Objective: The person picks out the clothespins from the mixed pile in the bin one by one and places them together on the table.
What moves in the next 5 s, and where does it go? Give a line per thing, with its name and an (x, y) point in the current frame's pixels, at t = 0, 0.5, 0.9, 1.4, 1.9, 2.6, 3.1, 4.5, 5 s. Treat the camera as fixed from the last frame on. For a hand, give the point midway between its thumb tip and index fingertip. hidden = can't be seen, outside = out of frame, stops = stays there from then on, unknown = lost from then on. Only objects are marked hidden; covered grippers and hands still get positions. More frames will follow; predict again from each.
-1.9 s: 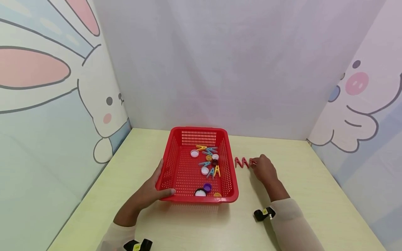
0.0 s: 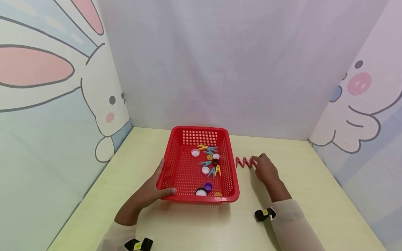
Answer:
right hand: (257, 164) (254, 158) (247, 152) (231, 154) (218, 165) (214, 180) (214, 187) (211, 186) (207, 180)

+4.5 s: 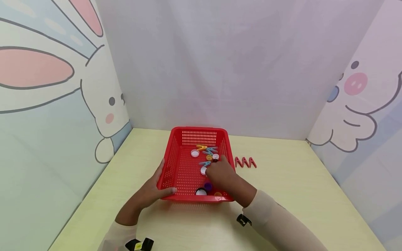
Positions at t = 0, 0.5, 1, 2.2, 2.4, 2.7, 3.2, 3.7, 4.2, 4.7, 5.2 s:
light blue clothespin: hidden hidden hidden (206, 162) (206, 159) (213, 153) (233, 151) (243, 154) (247, 157) (243, 165) (240, 169)
right hand: (210, 185) (206, 179) (206, 177) (207, 170) (209, 166) (214, 160) (232, 154) (242, 156) (247, 158) (241, 170) (239, 173)

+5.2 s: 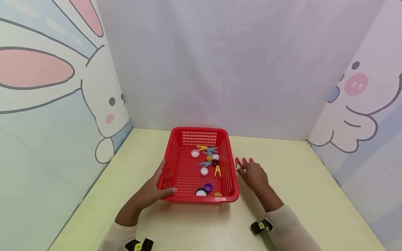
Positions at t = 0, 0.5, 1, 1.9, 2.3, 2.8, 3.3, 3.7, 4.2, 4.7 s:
right hand: (239, 174) (238, 176) (238, 177) (239, 176) (242, 172) (239, 161) (224, 159) (211, 163) (211, 173) (209, 176)

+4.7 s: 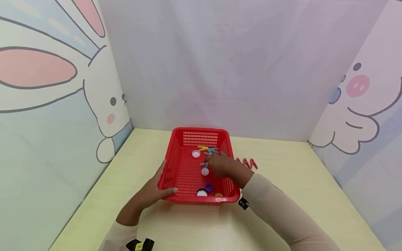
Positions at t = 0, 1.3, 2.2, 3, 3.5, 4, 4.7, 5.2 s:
light blue clothespin: (204, 165) hidden hidden (209, 152) (213, 154) (221, 152) (246, 154) (250, 162)
right hand: (209, 176) (208, 176) (208, 172) (208, 164) (215, 164) (223, 160) (246, 157) (250, 166)

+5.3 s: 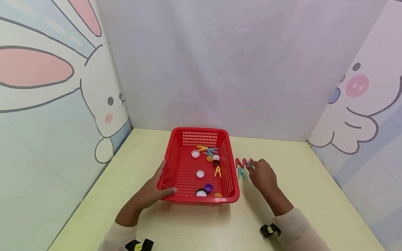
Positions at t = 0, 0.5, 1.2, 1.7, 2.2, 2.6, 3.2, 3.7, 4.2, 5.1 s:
light blue clothespin: (250, 165) (249, 169) (247, 171) stops
right hand: (249, 168) (247, 173) (247, 176) (251, 178) (252, 174) (251, 168) (244, 158) (228, 155) (220, 155) (218, 158)

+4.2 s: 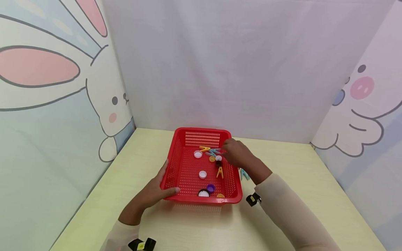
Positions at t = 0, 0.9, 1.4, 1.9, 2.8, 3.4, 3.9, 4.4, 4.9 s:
light blue clothespin: (215, 151) (215, 151) (215, 151) (214, 150) (212, 150) (213, 143) (215, 146) stops

